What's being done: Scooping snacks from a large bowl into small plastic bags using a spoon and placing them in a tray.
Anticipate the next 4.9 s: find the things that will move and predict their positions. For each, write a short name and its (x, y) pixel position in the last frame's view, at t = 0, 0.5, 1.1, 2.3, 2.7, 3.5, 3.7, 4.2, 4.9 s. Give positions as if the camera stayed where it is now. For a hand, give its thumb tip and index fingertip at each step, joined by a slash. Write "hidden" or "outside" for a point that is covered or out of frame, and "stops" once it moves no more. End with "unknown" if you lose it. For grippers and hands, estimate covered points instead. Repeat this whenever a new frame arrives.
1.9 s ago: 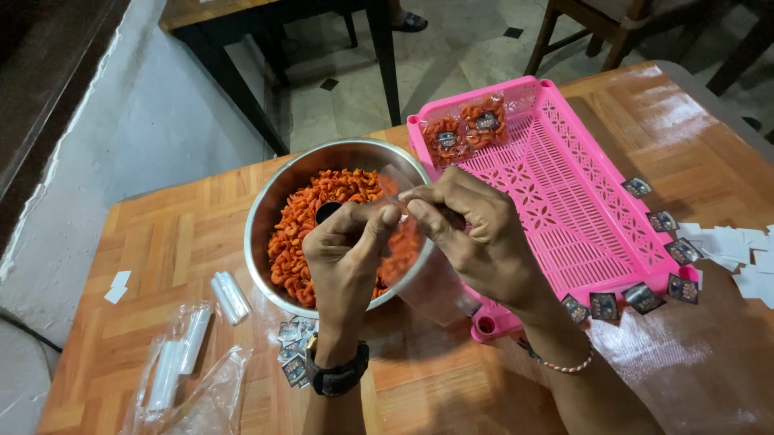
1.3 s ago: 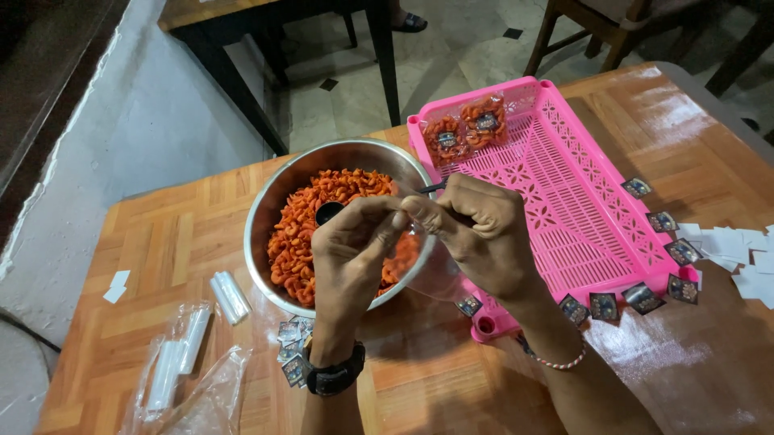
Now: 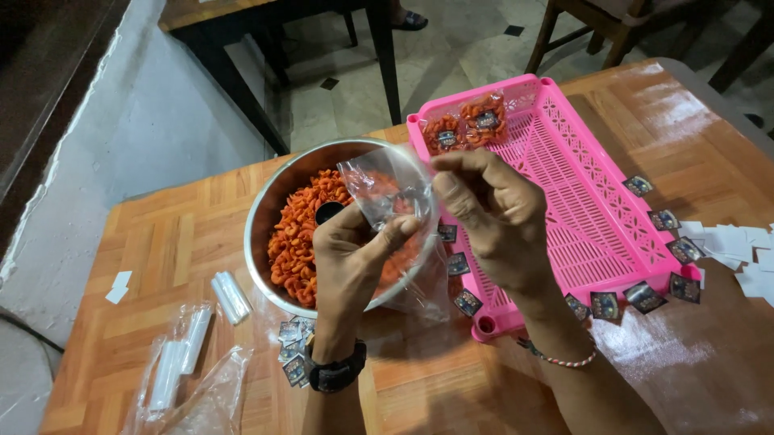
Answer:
small clear plastic bag: (399, 230) (413, 219) (415, 239) (412, 248) (410, 243) (412, 242) (413, 250) (414, 255) (407, 274)
left hand: (425, 216)/(410, 223) (432, 234)/(401, 246) (435, 246)/(416, 245) (430, 236)/(398, 247) (427, 237)/(394, 246) (432, 236)/(399, 241) (435, 241)/(404, 243) (438, 246)/(414, 232) (423, 249)/(420, 227)
right hand: (433, 177)/(430, 163) (464, 205)/(458, 150) (435, 209)/(435, 204) (426, 214)/(429, 218) (443, 206)/(431, 181) (444, 226)/(433, 199) (431, 234)/(428, 220) (426, 231)/(434, 237) (424, 241)/(430, 243)

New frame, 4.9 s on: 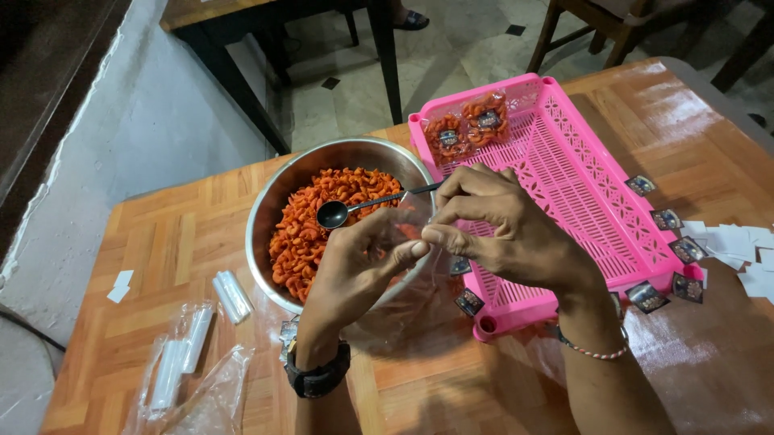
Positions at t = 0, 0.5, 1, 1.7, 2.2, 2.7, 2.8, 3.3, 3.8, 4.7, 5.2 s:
small clear plastic bag: (409, 272) (415, 291) (414, 309) (414, 302) (399, 311) (388, 307) (388, 307) (400, 315) (402, 293) (420, 249) (424, 244)
left hand: (424, 246)/(422, 225) (376, 286)/(427, 209) (406, 259)/(406, 265) (401, 252)/(400, 253) (402, 259)/(403, 259) (396, 250)/(403, 250) (397, 250)/(403, 253) (408, 258)/(412, 261) (404, 269)/(411, 194) (402, 261)/(368, 267) (401, 270)/(389, 274)
right hand: (426, 238)/(432, 240) (436, 242)/(439, 248) (434, 268)/(429, 270) (437, 259)/(432, 261) (443, 308)/(440, 307) (431, 328)/(419, 305) (429, 312)/(422, 300) (429, 312)/(423, 288) (436, 272)/(447, 282) (489, 241)/(452, 217) (483, 234)/(451, 199)

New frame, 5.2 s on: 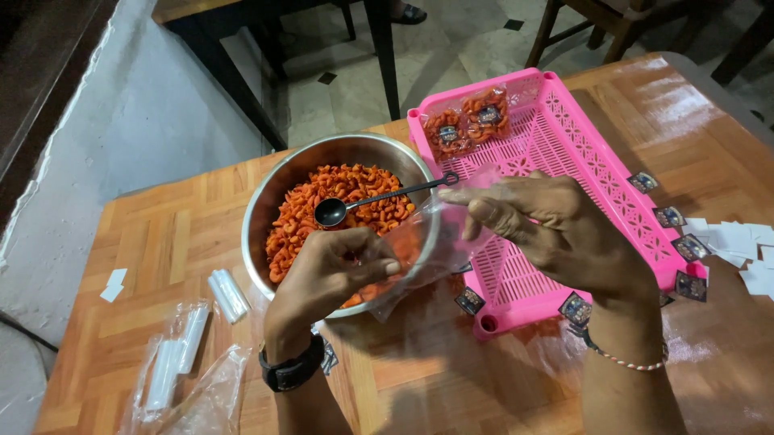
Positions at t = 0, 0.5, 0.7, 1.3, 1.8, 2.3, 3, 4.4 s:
small clear plastic bag: (426, 242) (427, 229) (427, 235) (433, 266) (427, 277) (432, 274) (420, 270) (312, 237)
left hand: (402, 268)/(390, 272) (400, 261)/(394, 264) (400, 259)/(391, 262) (412, 290)/(407, 239) (422, 326)/(450, 224) (418, 339)/(486, 215) (443, 311)/(471, 214) (322, 249)/(334, 169)
right hand: (487, 232)/(454, 196) (475, 212)/(464, 209) (465, 255)/(449, 224) (463, 253)/(468, 255) (460, 299)/(437, 297) (451, 307)/(443, 295) (473, 271)/(439, 273) (443, 227)/(443, 209)

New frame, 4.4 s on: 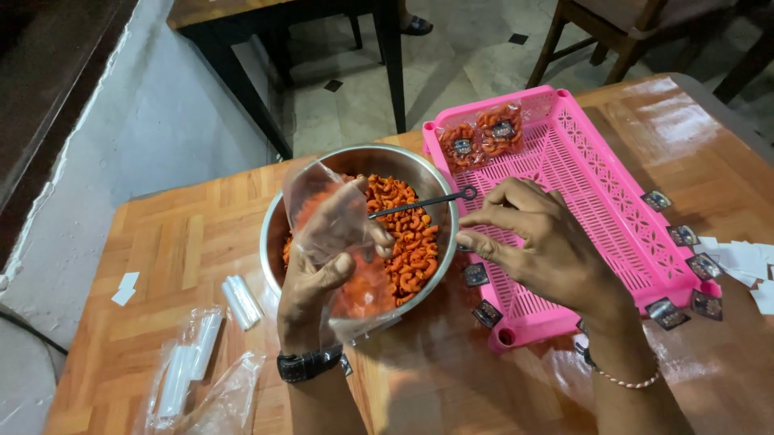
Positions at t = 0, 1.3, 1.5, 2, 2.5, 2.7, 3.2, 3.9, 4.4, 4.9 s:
small clear plastic bag: (339, 248) (308, 241) (319, 242) (323, 244) (320, 245) (327, 243) (330, 243) (333, 233) (340, 232) (341, 234)
black long-handled spoon: (405, 208) (390, 211) (396, 213) (405, 215) (404, 203) (387, 205) (403, 213) (407, 231) (416, 205) (428, 213)
left hand: (352, 260)/(360, 181) (327, 255)/(327, 187) (337, 250)/(337, 186) (343, 251)/(344, 190) (340, 257)/(344, 193) (347, 256)/(354, 193) (348, 257)/(358, 193) (351, 243)/(357, 186) (358, 240)/(360, 183) (359, 240)/(359, 185)
right hand: (462, 240)/(462, 223) (426, 213)/(424, 196) (405, 216)/(408, 206) (446, 235)/(411, 215) (427, 227)/(390, 200) (380, 219)/(373, 208) (402, 225)/(402, 206) (408, 244)/(401, 238) (410, 209)/(421, 213) (422, 214)/(424, 208)

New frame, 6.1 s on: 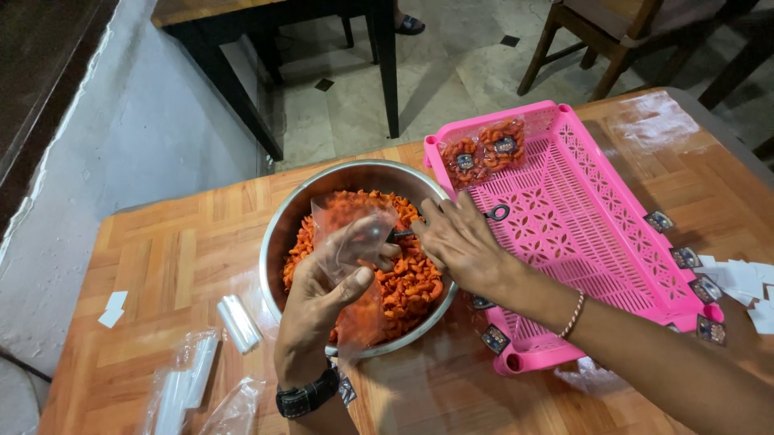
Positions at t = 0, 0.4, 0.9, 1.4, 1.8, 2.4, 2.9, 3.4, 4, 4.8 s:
small clear plastic bag: (353, 271) (355, 269) (357, 270) (361, 270) (361, 271) (362, 272) (360, 273) (362, 271) (361, 272) (377, 271)
black long-handled spoon: (433, 228) (431, 213) (434, 200) (440, 208) (441, 214) (440, 224) (442, 227) (441, 232) stops
left hand: (375, 269)/(374, 211) (374, 273)/(373, 215) (374, 270)/(378, 220) (380, 269)/(384, 219) (377, 271)/(381, 219) (379, 271)/(381, 218) (379, 272)/(379, 217) (382, 271)/(382, 217) (380, 270)/(382, 217) (393, 271)/(398, 224)
right hand: (434, 246)/(424, 221) (431, 239)/(417, 211) (439, 216)/(423, 201) (424, 224)/(425, 217) (424, 233)/(429, 227) (426, 240)/(440, 248) (423, 234)/(449, 244) (424, 241)/(451, 251) (428, 243)/(441, 251) (423, 242)/(430, 254)

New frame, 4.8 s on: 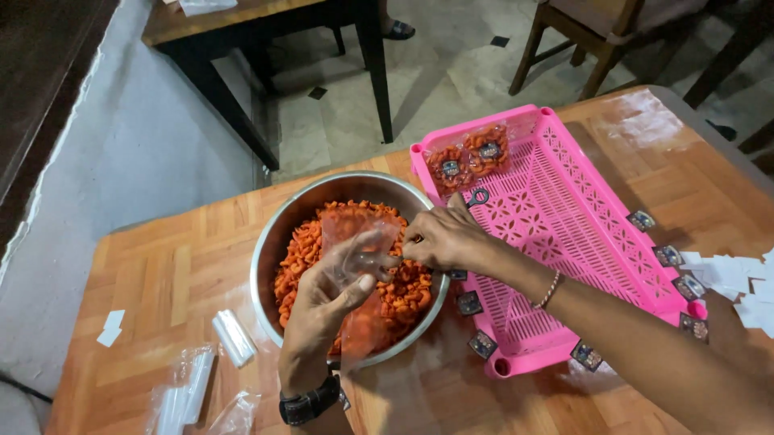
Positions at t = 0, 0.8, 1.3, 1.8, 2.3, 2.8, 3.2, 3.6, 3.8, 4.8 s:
small clear plastic bag: (359, 278) (334, 284) (353, 283) (359, 285) (362, 286) (357, 290) (357, 289) (349, 288) (349, 287) (354, 266)
black long-handled spoon: (426, 237) (446, 203) (444, 144) (430, 177) (418, 195) (407, 202) (415, 193) (416, 185) (393, 213) (353, 240)
spoonful of orange snacks: hidden (393, 229) (387, 172) (373, 215) (364, 247) (362, 259) (361, 255) (355, 256) (354, 254) hidden
left hand: (373, 277)/(379, 230) (350, 281)/(351, 228) (366, 284)/(371, 232) (373, 286)/(379, 236) (378, 282)/(387, 253) (373, 284)/(385, 255) (374, 284)/(382, 246) (367, 284)/(374, 240) (367, 280)/(373, 239) (387, 290)/(381, 242)
right hand: (410, 245)/(418, 256) (437, 208)/(430, 213) (456, 136)/(440, 148) (436, 175)/(418, 179) (409, 212)/(405, 210) (381, 218)/(381, 218) (393, 213)/(381, 202) (408, 196)/(403, 180) (379, 239)/(369, 216) (358, 243)/(346, 233)

